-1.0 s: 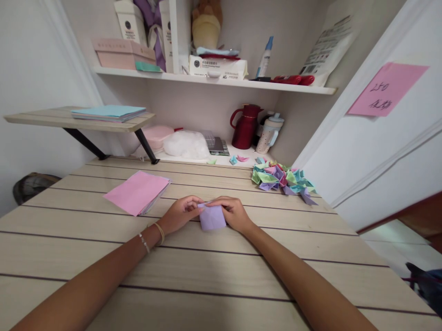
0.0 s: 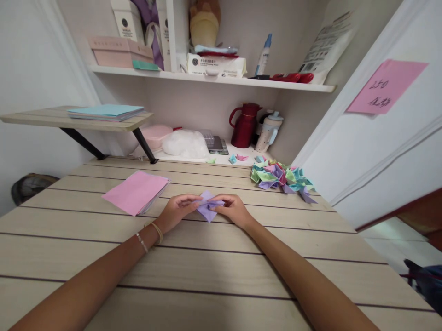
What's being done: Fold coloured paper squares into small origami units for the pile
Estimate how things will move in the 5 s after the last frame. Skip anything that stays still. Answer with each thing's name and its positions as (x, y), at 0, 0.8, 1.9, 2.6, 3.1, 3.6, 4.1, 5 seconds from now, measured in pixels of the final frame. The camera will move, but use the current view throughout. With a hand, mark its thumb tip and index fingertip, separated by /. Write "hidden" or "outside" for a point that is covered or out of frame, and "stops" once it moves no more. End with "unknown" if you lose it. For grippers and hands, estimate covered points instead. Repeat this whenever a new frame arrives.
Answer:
purple origami paper: (208, 206) (209, 201) (204, 208) (206, 201) (207, 197) (210, 198) (209, 198) (213, 201)
left hand: (199, 205)/(202, 200) (199, 206)/(198, 202) (201, 207)/(201, 207) (201, 207)/(201, 212) (202, 207)/(201, 213) (202, 209)/(203, 207) stops
right hand: (213, 209)/(210, 203) (219, 196)/(214, 189) (212, 210)/(210, 198) (210, 212)/(217, 213) (211, 208)/(208, 206) (211, 207)/(209, 204) stops

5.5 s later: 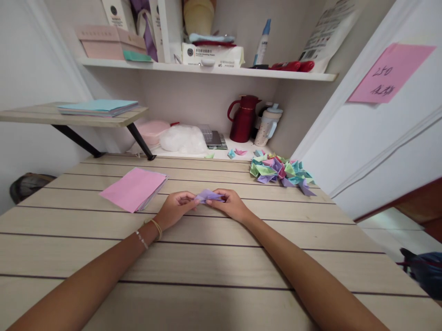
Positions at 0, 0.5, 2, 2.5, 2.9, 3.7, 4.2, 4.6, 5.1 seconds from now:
purple origami paper: (207, 196) (207, 196) (203, 195) (202, 196) (199, 197) (206, 205) (207, 198) (209, 202) (205, 200)
left hand: (199, 203)/(199, 203) (199, 202)/(198, 203) (200, 205)/(200, 193) (199, 203)/(201, 192) (197, 201)/(199, 194) (200, 213)/(207, 198) (200, 204)/(203, 187) (201, 206)/(209, 192) (199, 201)/(199, 200)
right hand: (209, 204)/(208, 201) (209, 204)/(211, 205) (209, 201)/(206, 193) (209, 201)/(206, 195) (209, 201)/(205, 199) (212, 203)/(201, 193) (210, 201)/(207, 194) (207, 203)/(205, 199) (211, 198)/(208, 200)

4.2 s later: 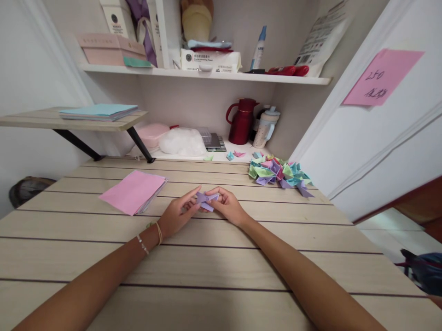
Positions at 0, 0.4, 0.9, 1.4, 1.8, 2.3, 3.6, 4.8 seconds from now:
left hand: (199, 207)/(202, 189) (200, 208)/(208, 195) (198, 204)/(198, 203) stops
right hand: (209, 203)/(206, 197) (206, 205)/(204, 201) (210, 200)/(207, 202) (209, 201)/(205, 201) (205, 207)/(202, 201) (205, 206)/(200, 204) stops

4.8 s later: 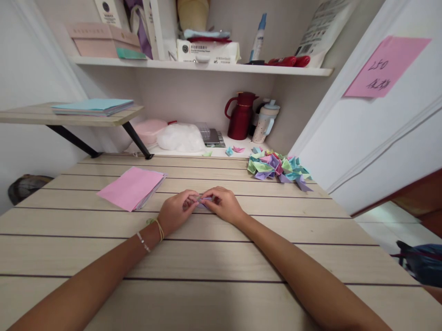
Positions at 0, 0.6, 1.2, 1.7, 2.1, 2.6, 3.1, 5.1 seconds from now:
pink origami paper: (131, 188) (131, 188) (131, 188) (131, 188) (131, 188) (131, 188) (131, 188) (162, 169)
left hand: (198, 204)/(198, 197) (198, 204)/(199, 200) (197, 204)/(199, 203) (201, 207)/(202, 200) (200, 207)/(200, 199) (200, 206)/(202, 202) (197, 201)/(198, 202) (162, 177)/(163, 178)
right hand: (203, 202)/(202, 200) (205, 200)/(202, 197) (206, 202)/(203, 201) (207, 202)/(202, 199) (206, 201)/(200, 197) (206, 202)/(201, 199) (205, 201)/(204, 201) (246, 169)/(251, 161)

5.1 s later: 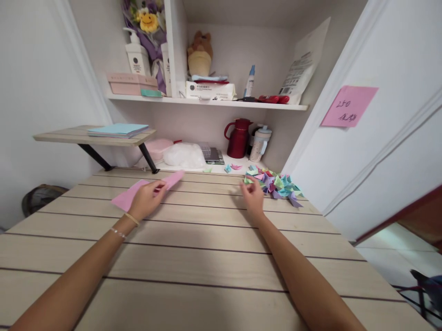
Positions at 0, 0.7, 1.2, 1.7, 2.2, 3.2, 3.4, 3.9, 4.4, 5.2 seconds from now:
pink origami paper: (170, 181) (200, 192) (196, 195) (192, 196) (195, 195) (197, 197) (197, 198) (198, 201) (201, 204) (203, 211)
left hand: (169, 188)/(169, 189) (189, 202)/(190, 203) (182, 199)/(176, 197) (195, 214)/(195, 206) (191, 207)/(186, 196) (193, 211)/(193, 199) (193, 208)/(194, 206) (192, 205)/(189, 200) (195, 209)/(196, 208) (195, 214)/(197, 213)
right hand: (241, 184)/(246, 178) (214, 199)/(212, 203) (211, 204)/(206, 196) (206, 208)/(204, 202) (205, 209)/(206, 194) (204, 211)/(203, 207) (207, 205)/(206, 207) (207, 205)/(203, 200) (207, 211)/(207, 202) (210, 213)/(207, 211)

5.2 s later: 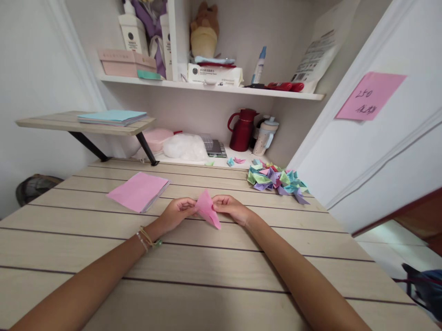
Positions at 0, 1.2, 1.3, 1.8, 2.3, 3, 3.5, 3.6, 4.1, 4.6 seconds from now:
pink origami paper: (207, 208) (202, 213) (203, 213) (205, 217) (197, 213) (207, 208) (206, 203) (205, 202) (203, 202) (200, 203)
left hand: (198, 210)/(199, 209) (195, 202)/(198, 207) (196, 204)/(199, 206) (199, 207)/(201, 206) (194, 203)/(191, 197) (200, 212)/(200, 207) (198, 209)/(197, 203) (197, 208)/(196, 202) (198, 208)/(199, 202) (194, 201)/(193, 197)
right hand: (213, 209)/(210, 207) (207, 211)/(200, 208) (206, 212)/(201, 207) (209, 209)/(202, 206) (204, 217)/(200, 211) (213, 199)/(211, 198) (214, 198)/(214, 197) (214, 198)/(212, 197) (211, 203)/(208, 199) (207, 205)/(205, 199)

